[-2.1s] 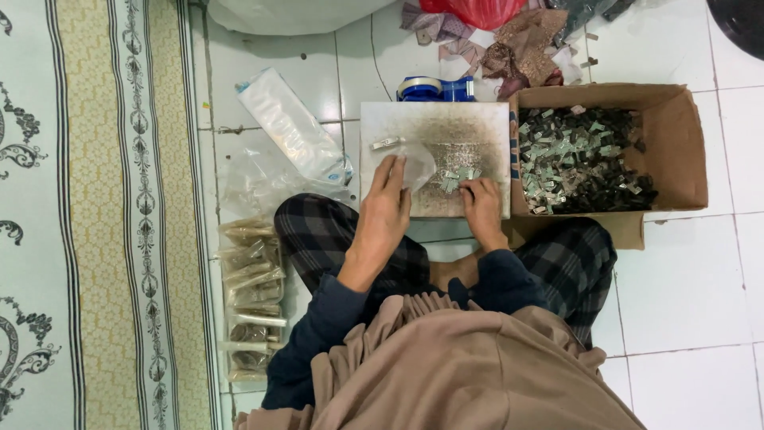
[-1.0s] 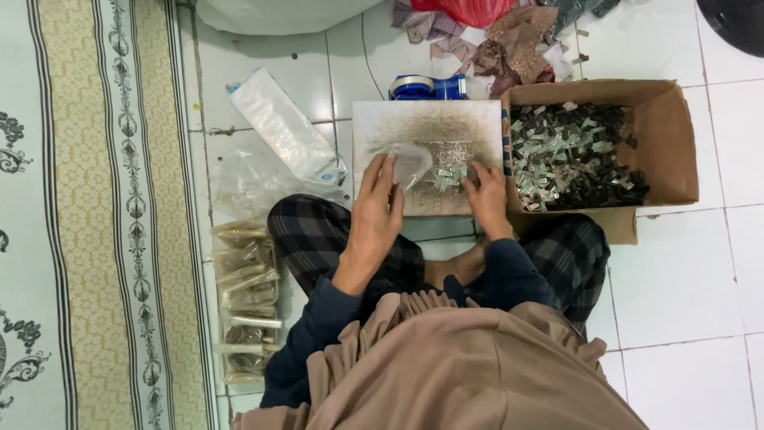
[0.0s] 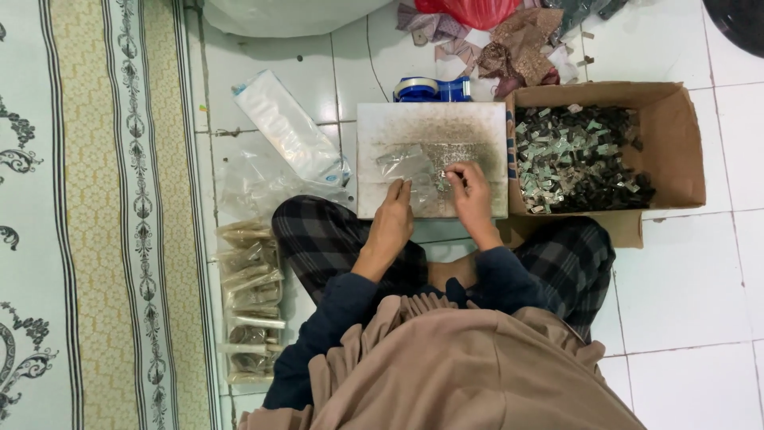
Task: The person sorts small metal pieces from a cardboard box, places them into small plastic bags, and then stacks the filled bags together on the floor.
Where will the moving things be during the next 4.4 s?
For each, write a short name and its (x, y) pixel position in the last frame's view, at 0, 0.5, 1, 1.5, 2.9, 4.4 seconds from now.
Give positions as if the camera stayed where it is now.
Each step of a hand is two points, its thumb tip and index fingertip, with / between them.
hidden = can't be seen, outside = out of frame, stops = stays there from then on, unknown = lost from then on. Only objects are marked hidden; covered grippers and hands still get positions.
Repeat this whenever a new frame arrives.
left hand: (406, 205)/(407, 179) (407, 206)/(410, 178) (392, 183)/(387, 148) (416, 201)/(418, 174) (421, 194)/(422, 159) (403, 182)/(401, 143)
right hand: (447, 173)/(446, 170) (445, 173)/(442, 167) (454, 178)/(460, 168) (462, 176)/(464, 170) (457, 170)/(459, 163) (469, 191)/(462, 172)

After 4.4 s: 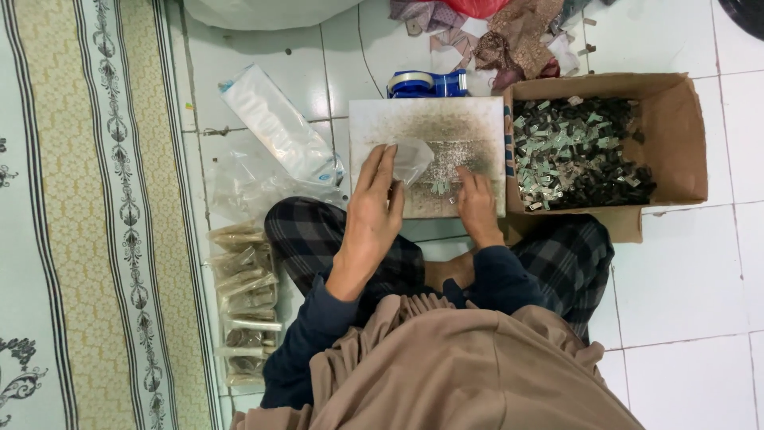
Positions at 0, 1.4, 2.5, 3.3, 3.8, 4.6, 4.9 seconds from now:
left hand: (396, 181)/(393, 140) (411, 189)/(411, 153) (406, 193)/(405, 157) (392, 184)/(388, 146) (394, 185)/(385, 143) (409, 180)/(405, 140) (404, 174)/(394, 128)
right hand: (465, 185)/(457, 166) (458, 170)/(455, 158) (458, 153)/(453, 143) (442, 187)/(442, 178) (449, 185)/(450, 178) (441, 152)/(433, 120) (460, 189)/(455, 181)

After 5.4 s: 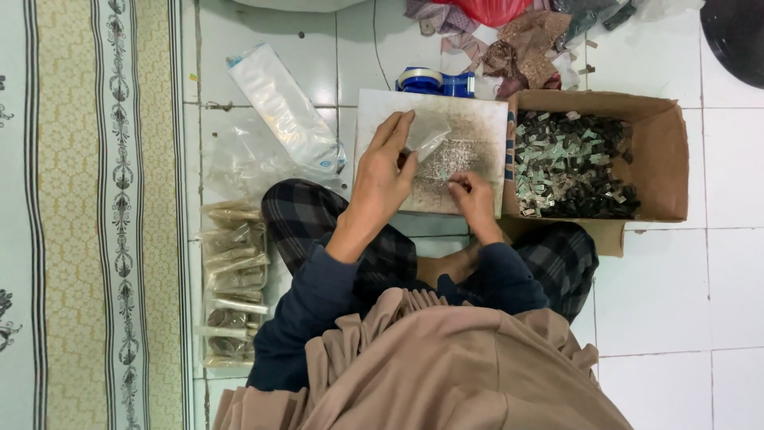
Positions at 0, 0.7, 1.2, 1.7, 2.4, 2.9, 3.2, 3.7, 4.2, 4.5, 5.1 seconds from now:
small clear plastic bag: (426, 135) (419, 138) (417, 113) (434, 135) (452, 104) (427, 180) (427, 179) (424, 166) stops
left hand: (415, 155)/(411, 111) (408, 154)/(408, 110) (406, 135)/(412, 90) (416, 136)/(414, 93) (358, 164)/(357, 141) (404, 218)/(422, 182) (398, 216)/(425, 194) (411, 182)/(406, 186) (417, 202)/(418, 178) (411, 204)/(412, 191) (406, 176)/(404, 169)
right hand: (449, 186)/(451, 180) (451, 160)/(453, 156) (436, 116)/(430, 108) (410, 158)/(414, 151) (448, 123)/(451, 115) (439, 207)/(435, 192) (448, 203)/(436, 193) (440, 186)/(440, 196) (434, 184)/(437, 179) (423, 208)/(430, 183) (434, 187)/(441, 172)

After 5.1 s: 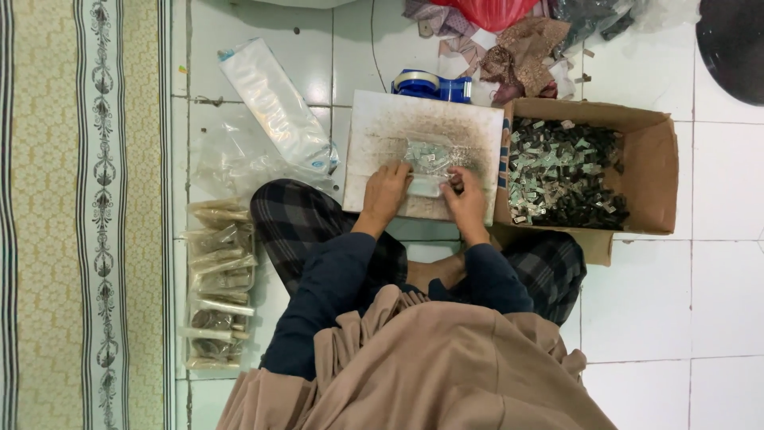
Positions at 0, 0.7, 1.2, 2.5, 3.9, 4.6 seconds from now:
right hand: (439, 187)/(447, 173) (439, 180)/(444, 181) (438, 189)/(442, 177) (468, 89)/(470, 88) (487, 102)/(487, 105) (438, 164)/(431, 163)

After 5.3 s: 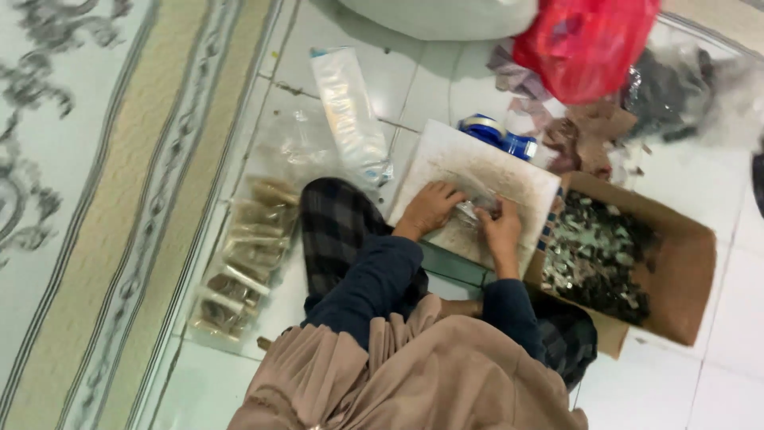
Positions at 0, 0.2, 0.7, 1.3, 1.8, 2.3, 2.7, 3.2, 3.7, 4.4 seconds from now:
small clear plastic bag: (474, 201) (460, 200) (328, 208) (219, 261) (246, 262) stops
brown patterned cloth: (589, 134) (589, 134) (589, 134) (589, 134) (589, 134) (589, 134) (589, 134) (589, 134) (635, 180) (613, 247)
dark red cloth: (580, 199) (580, 199) (580, 199) (580, 199) (580, 199) (580, 199) (580, 199) (580, 199) (592, 186) (587, 259)
left hand: (456, 200)/(461, 198) (430, 206)/(440, 202) (298, 232)/(300, 224) (184, 275)/(188, 266) (251, 247)/(252, 233) (451, 234)/(461, 226) (468, 251)/(476, 241) (467, 250)/(475, 236) (468, 254)/(476, 247) (598, 323)/(590, 267)
right hand: (474, 210)/(495, 197) (460, 212)/(480, 202) (334, 227)/(336, 206) (241, 300)/(225, 278) (285, 263)/(277, 250) (476, 249)/(477, 237) (547, 231)/(549, 221) (563, 185)/(574, 197) (664, 193)/(666, 185) (698, 317)/(695, 283)

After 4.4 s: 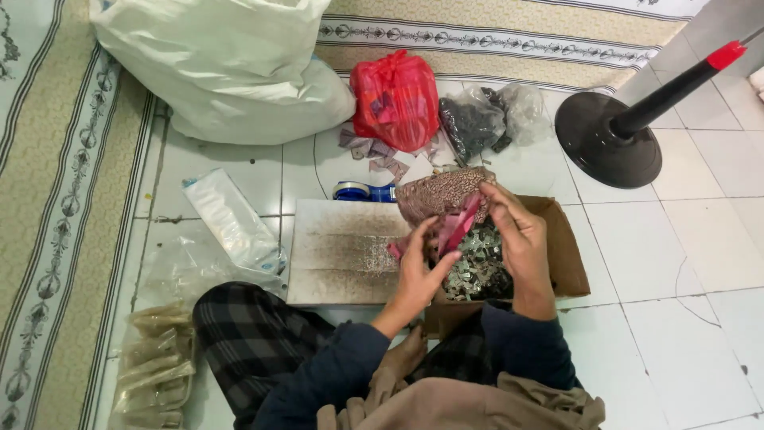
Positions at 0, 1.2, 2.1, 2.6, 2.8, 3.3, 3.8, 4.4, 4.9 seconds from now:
brown patterned cloth: (439, 195) (412, 295) (389, 277) (401, 281) (368, 278) (366, 276) (390, 278) (361, 271) (353, 241)
dark red cloth: (454, 231) (412, 152) (395, 133) stops
left hand: (459, 255)/(434, 217) (423, 137)/(406, 110) (362, 251)/(385, 243) (406, 258)/(397, 231) (378, 259)/(374, 245) (373, 256)/(372, 256) (384, 249)/(388, 243) (372, 257)/(368, 247) (347, 247)/(355, 251)
right hand: (498, 206)/(486, 186) (416, 339)/(406, 326) (403, 241)/(406, 216) (400, 259)/(389, 253) (385, 284)/(375, 271) (383, 275)/(369, 254) (431, 256)/(406, 227) (376, 250)/(358, 229) (354, 239)/(369, 209)

